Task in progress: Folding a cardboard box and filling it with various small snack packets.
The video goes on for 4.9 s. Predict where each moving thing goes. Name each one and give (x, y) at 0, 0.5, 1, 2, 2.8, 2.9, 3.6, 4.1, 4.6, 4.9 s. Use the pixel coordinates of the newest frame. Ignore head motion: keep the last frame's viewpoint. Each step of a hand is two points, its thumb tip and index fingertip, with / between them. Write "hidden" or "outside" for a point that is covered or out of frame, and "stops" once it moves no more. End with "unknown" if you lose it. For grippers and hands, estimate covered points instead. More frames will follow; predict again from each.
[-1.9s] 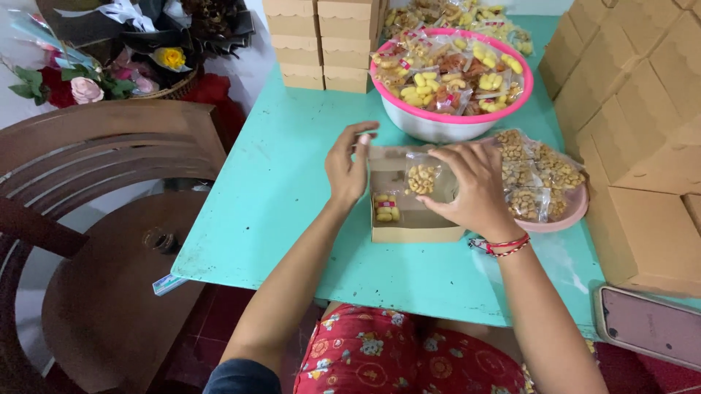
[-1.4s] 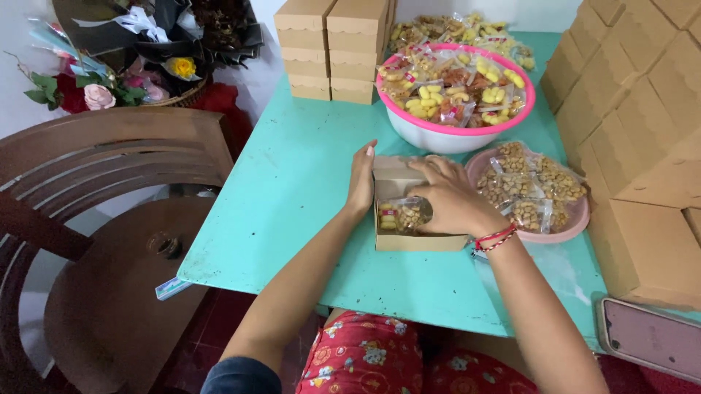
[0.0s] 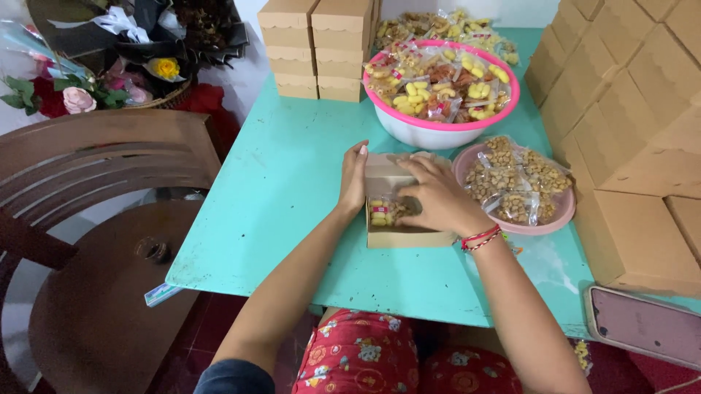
orange snack packet: hidden hidden (456, 104) (405, 164) (414, 166) (412, 167) (414, 163) (410, 167) (414, 171) (421, 169)
left hand: (365, 145)/(367, 140) (345, 149)/(356, 137) (346, 148)/(352, 133) (402, 174)/(401, 163) (411, 183)/(402, 169) (412, 182)/(401, 169) (411, 177)/(402, 167) (411, 175)/(403, 167) (413, 182)/(403, 167) (416, 183)/(409, 168)
right hand: (401, 224)/(400, 198) (453, 105)/(451, 89) (445, 116)/(445, 110) (417, 164)/(417, 148) (420, 171)/(429, 163) (419, 172)/(426, 166) (415, 181)/(427, 176) (410, 187)/(422, 178) (419, 182)/(425, 157) (426, 175)/(434, 162)

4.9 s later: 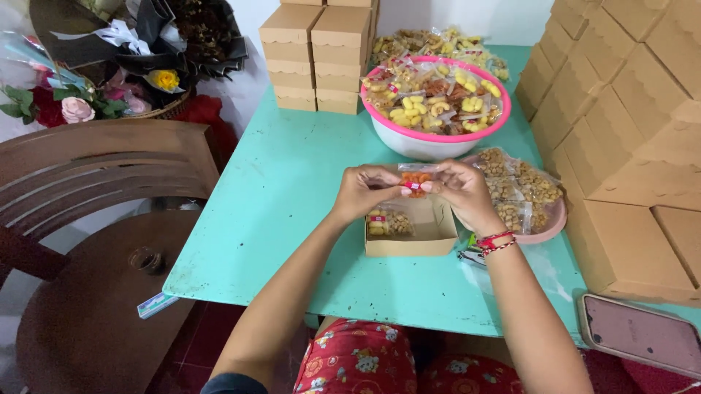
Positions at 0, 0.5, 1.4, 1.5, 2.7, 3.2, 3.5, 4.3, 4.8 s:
brown cardboard box: (411, 222) (411, 222) (411, 222) (411, 222) (411, 222) (406, 213) (407, 216) (391, 213) (388, 192)
orange snack packet: (416, 181) (417, 180) (412, 183) (412, 183) (418, 213) (420, 216) (413, 225) stops
left hand: (412, 194)/(405, 179) (405, 184)/(406, 183) (404, 191)/(395, 181) (407, 193)/(396, 181) (353, 148)/(336, 142) (360, 160)/(349, 171) (363, 169)/(359, 172) (349, 170)/(348, 159) (346, 157)/(350, 147)
right hand: (422, 186)/(429, 173) (424, 182)/(431, 169) (407, 199)/(412, 154) (407, 198)/(409, 161) (416, 233)/(415, 204) (420, 231)/(425, 219) (436, 184)/(437, 178) (430, 182)/(427, 168) (428, 187)/(430, 162)

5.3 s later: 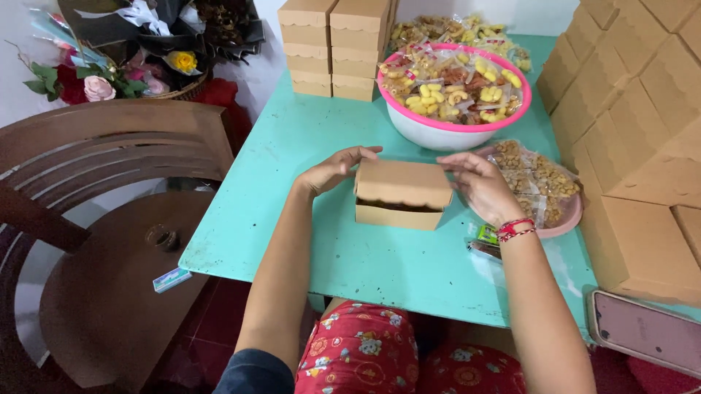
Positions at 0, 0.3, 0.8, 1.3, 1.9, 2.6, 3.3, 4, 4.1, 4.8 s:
left hand: (347, 170)/(380, 157) (367, 185)/(377, 142) (367, 194)/(377, 150) (359, 212)/(372, 150) (364, 224)/(364, 150) (371, 201)/(369, 150) (367, 210)/(378, 147) (365, 205)/(379, 145) (364, 207)/(378, 145) (366, 220)/(371, 144)
right hand: (452, 177)/(441, 159) (444, 176)/(440, 156) (430, 202)/(428, 164) (428, 220)/(421, 169) (429, 211)/(423, 169) (429, 204)/(422, 163) (428, 214)/(426, 160) (427, 210)/(427, 159) (426, 210)/(427, 159) (423, 205)/(423, 157)

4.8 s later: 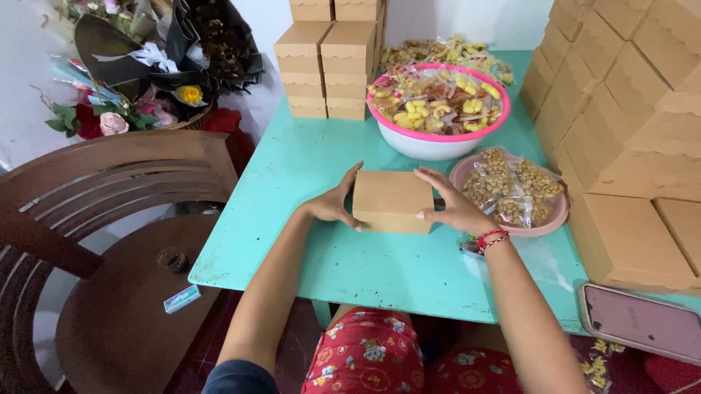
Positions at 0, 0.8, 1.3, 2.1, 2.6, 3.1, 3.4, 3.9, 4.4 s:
brown cardboard box: (392, 200) (331, 114) (304, 2) (304, 10) (303, 13) stops
left hand: (362, 233)/(364, 161) (325, 150)/(280, 108) (312, 26)/outside (321, 35)/(262, 13) (321, 39)/(262, 15) (322, 41)/(264, 16) (323, 42)/(266, 26) (325, 39)/(267, 26) (364, 132)/(326, 116)
right hand: (414, 216)/(412, 170) (392, 234)/(398, 188) (381, 252)/(383, 213) (379, 265)/(382, 224) (378, 268)/(381, 223) (379, 268)/(383, 221) (378, 265)/(383, 221) (380, 260)/(383, 221) (384, 263)/(383, 225)

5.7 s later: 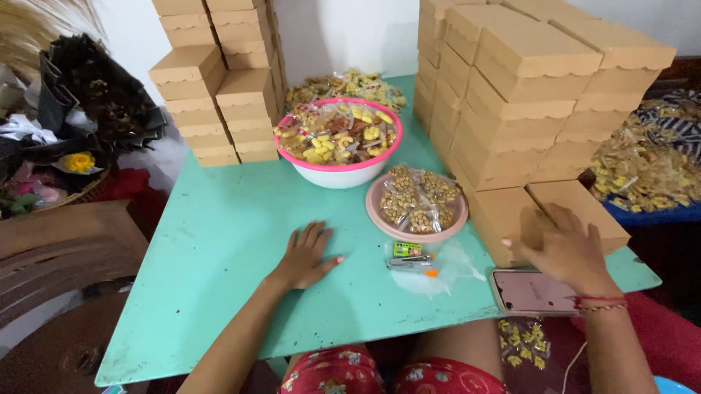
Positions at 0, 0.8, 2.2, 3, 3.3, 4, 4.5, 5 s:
brown cardboard box: (506, 222) (511, 222) (510, 221) (334, 216) (322, 230) (330, 235) (335, 238) (336, 237)
left hand: (339, 258)/(332, 231) (340, 257)/(334, 231) (341, 261)/(333, 231) (277, 208)/(291, 194) (266, 226)/(283, 193) (288, 232)/(294, 193) (272, 205)/(302, 204) (283, 207)/(289, 197)
right hand: (507, 241)/(532, 209) (508, 250)/(517, 209) (491, 260)/(516, 220) (356, 237)/(345, 198) (339, 237)/(328, 205) (370, 189)/(358, 190) (379, 188)/(384, 188) (375, 186)/(370, 176)

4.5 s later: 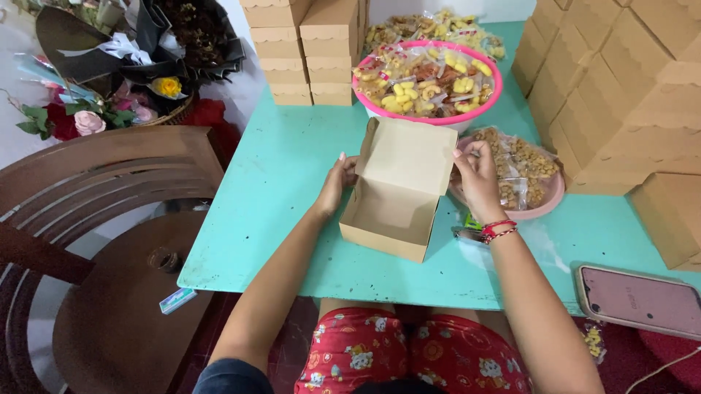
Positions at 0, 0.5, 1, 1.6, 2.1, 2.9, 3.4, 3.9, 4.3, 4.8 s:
left hand: (342, 152)/(371, 156) (353, 155)/(359, 145) (353, 156)/(357, 138) (338, 157)/(355, 146) (341, 156)/(359, 151) (350, 154)/(349, 156) (351, 156)/(350, 147) (355, 158)/(354, 145) (354, 158)/(347, 148) (358, 157)/(360, 158)
right hand: (460, 151)/(466, 152) (461, 146)/(455, 135) (445, 164)/(442, 141) (438, 162)/(435, 151) (425, 173)/(432, 149) (430, 168)/(428, 164) (432, 166)/(433, 149) (445, 159)/(446, 151) (439, 162)/(447, 157) (430, 169)/(433, 160)

